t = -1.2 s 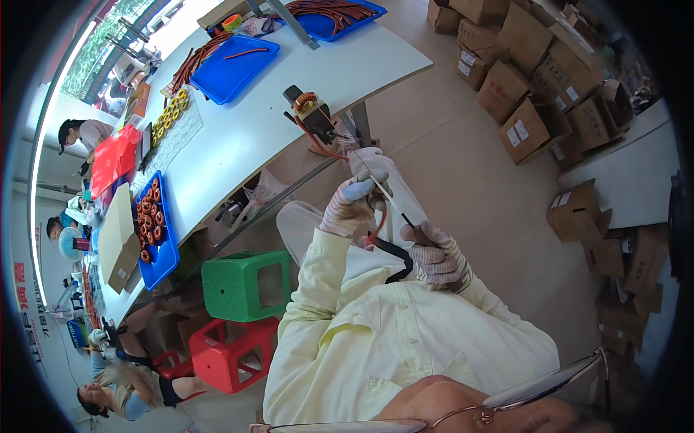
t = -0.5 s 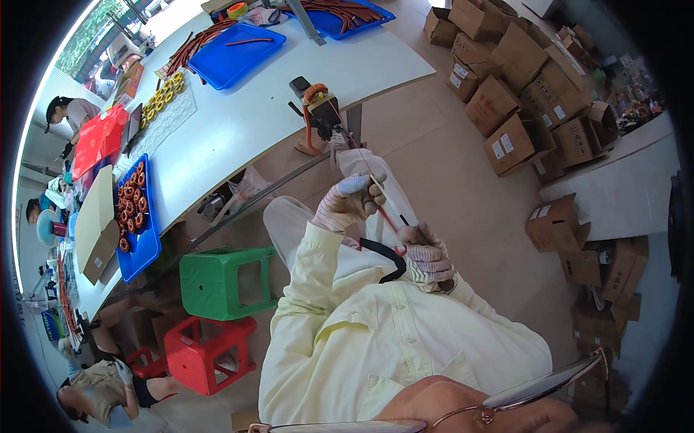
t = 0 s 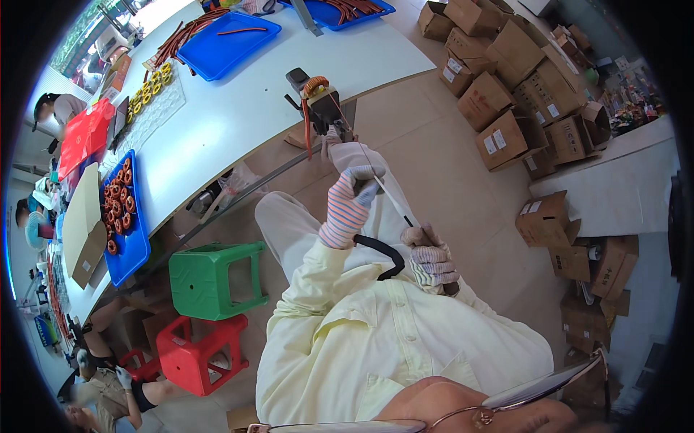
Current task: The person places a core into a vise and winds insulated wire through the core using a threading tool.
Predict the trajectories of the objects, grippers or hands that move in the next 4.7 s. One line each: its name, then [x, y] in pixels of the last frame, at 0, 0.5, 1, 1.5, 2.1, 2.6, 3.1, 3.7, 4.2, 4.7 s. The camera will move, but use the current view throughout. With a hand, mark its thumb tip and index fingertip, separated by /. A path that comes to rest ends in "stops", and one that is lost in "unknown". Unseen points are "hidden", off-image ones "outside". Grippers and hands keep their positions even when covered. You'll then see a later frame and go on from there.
hooked threading tool with dark handle: [410, 223] [410, 224] [410, 226] [413, 230] [439, 267] [457, 174] [332, 142] [345, 133] [454, 261] [399, 222]
copper wire with red sleeves: [372, 171] [371, 174] [374, 176] [375, 174] [387, 177] [423, 85] [364, 43] [300, 64] [397, 180] [375, 105]
left hand: [376, 182]/[377, 170] [363, 177]/[381, 178] [375, 189]/[376, 180] [382, 186]/[374, 172] [349, 151]/[359, 131] [383, 70]/[388, 75] [338, 38]/[338, 45] [272, 74]/[276, 75] [315, 117]/[331, 112] [358, 94]/[368, 96]
right hand: [428, 226]/[416, 231] [427, 226]/[417, 233] [428, 229]/[419, 235] [428, 230]/[418, 235] [454, 266]/[441, 277] [455, 192]/[454, 176] [338, 149]/[325, 154] [364, 138]/[346, 141] [467, 268]/[448, 271] [405, 240]/[399, 218]

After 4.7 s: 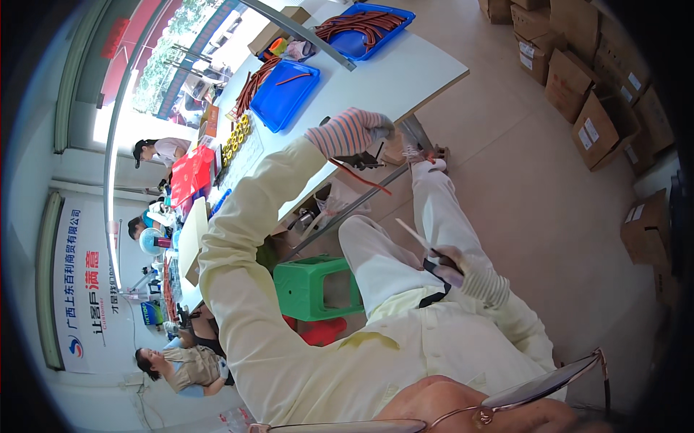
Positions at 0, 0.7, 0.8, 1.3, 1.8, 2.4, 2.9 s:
hooked threading tool with dark handle: [434, 252] [394, 231] [392, 227] [350, 171] [432, 259] [415, 213] [343, 176]
copper wire with red sleeves: [399, 135] [412, 108] [415, 102] [371, 87] [385, 185] [411, 84] [364, 72]
left hand: [378, 130]/[390, 128] [384, 108]/[392, 113] [382, 100]/[391, 105] [337, 93]/[344, 96] [331, 153]/[342, 140] [400, 71]/[406, 72] [345, 66]/[351, 63]
right hand: [438, 271]/[435, 248] [398, 254]/[391, 233] [396, 248]/[389, 229] [350, 178]/[344, 178] [449, 264]/[432, 268] [425, 234]/[419, 209] [349, 189]/[344, 188]

